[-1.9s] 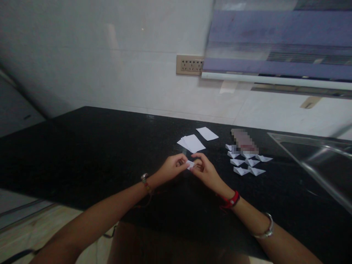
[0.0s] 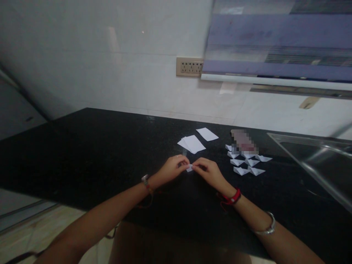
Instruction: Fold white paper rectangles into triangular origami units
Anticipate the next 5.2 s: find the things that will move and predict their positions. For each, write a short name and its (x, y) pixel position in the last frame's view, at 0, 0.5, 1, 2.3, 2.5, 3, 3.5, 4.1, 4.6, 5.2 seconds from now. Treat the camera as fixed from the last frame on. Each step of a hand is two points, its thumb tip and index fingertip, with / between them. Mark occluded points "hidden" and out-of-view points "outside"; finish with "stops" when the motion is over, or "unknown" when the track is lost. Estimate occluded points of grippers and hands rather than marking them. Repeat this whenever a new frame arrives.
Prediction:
white folded origami unit: (189, 168) (190, 166) (191, 160) (191, 161) (192, 162) (193, 163) (192, 167) (189, 171) stops
left hand: (190, 166)/(189, 167) (189, 163)/(187, 165) (186, 158)/(185, 158) (188, 163)/(189, 160) (189, 164)/(189, 162) (189, 164)/(189, 161) (188, 166)/(188, 163) (188, 172)/(189, 170) (187, 172)/(189, 170) (186, 170)/(184, 170)
right hand: (193, 166)/(191, 169) (194, 164)/(193, 167) (198, 160)/(195, 162) (195, 167)/(192, 165) (195, 167)/(191, 167) (194, 169)/(193, 161) (194, 170)/(193, 166) (192, 174)/(189, 176) (193, 175)/(189, 167) (197, 170)/(194, 171)

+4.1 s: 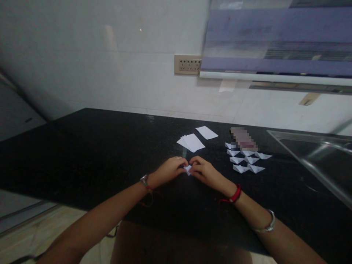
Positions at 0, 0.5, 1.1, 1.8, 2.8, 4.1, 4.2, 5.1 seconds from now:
left hand: (187, 171)/(188, 169) (187, 171)/(189, 168) (186, 168)/(184, 169) (186, 167)/(184, 167) (186, 168)/(186, 168) (183, 166)/(182, 167) (185, 167)/(183, 167) (177, 156)/(177, 155)
right hand: (192, 173)/(189, 174) (193, 174)/(189, 166) (196, 169)/(194, 170) (197, 169)/(195, 165) (198, 171)/(195, 169) (198, 168)/(197, 165) (197, 169)/(196, 164) (198, 170)/(195, 161)

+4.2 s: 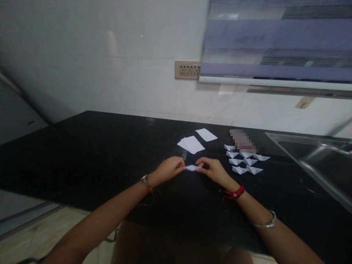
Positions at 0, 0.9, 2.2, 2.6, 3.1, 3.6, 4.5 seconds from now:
white folded origami unit: (191, 168) (191, 168) (266, 157) (264, 165) (260, 164) (262, 163) (266, 164)
left hand: (185, 169)/(183, 169) (178, 158)/(178, 157) (181, 166)/(181, 165) (178, 163)/(178, 163) (176, 159)/(175, 159) (176, 158)/(175, 159) (174, 147)/(175, 146)
right hand: (197, 170)/(196, 165) (198, 171)/(195, 162) (282, 160)/(278, 161) (277, 167)/(274, 168) (271, 165)/(269, 165) (273, 165)/(271, 163) (192, 157)/(191, 151)

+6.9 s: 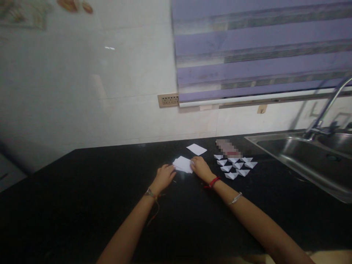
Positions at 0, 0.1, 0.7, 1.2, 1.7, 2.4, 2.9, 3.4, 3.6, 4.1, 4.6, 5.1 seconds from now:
white rectangular paper sheet: (196, 149) (196, 149) (193, 149) (193, 146) (186, 165) (196, 182) (193, 176) (192, 182) (191, 185) stops
left hand: (175, 173)/(177, 169) (175, 173)/(177, 168) (175, 171)/(175, 168) (174, 170)/(175, 169) (174, 165)/(176, 158) (187, 180)/(185, 183) (184, 179)/(184, 183) (183, 184)/(182, 179) (180, 183)/(180, 178) (183, 189)/(189, 178) (182, 190)/(191, 183) (186, 190)/(190, 182)
right hand: (191, 164)/(192, 163) (194, 159)/(195, 156) (196, 154)/(197, 154) (199, 150)/(196, 148) (195, 155)/(195, 159) (201, 167)/(203, 173) (201, 168)/(200, 168) (201, 179)/(193, 178) (200, 184)/(192, 185) (199, 186)/(192, 188) (200, 186)/(193, 190) (203, 186)/(194, 191)

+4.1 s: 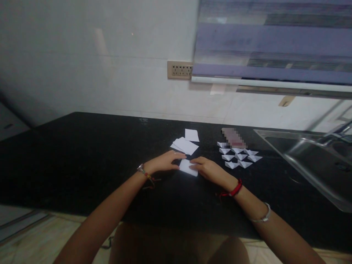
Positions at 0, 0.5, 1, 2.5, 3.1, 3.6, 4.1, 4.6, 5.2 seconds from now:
left hand: (180, 169)/(188, 160) (178, 169)/(189, 164) (182, 170)/(188, 164) (180, 173)/(184, 168) (181, 172)/(184, 168) (182, 172)/(187, 166) (182, 171)/(189, 161) (182, 167)/(186, 161) (183, 166)/(184, 166)
right hand: (196, 169)/(188, 169) (197, 169)/(189, 171) (200, 170)/(191, 172) (199, 170)/(191, 173) (196, 172)/(189, 169) (195, 172)/(189, 168) (194, 165)/(190, 158) (196, 168)/(191, 163) (196, 167)/(191, 163)

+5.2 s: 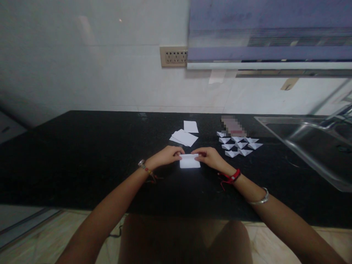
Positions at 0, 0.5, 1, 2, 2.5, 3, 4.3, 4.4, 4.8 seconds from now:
right hand: (196, 158)/(191, 154) (197, 160)/(191, 155) (196, 162)/(191, 154) (195, 161)/(188, 159) (194, 161)/(189, 157) (202, 157)/(203, 158) (201, 155)/(199, 154) stops

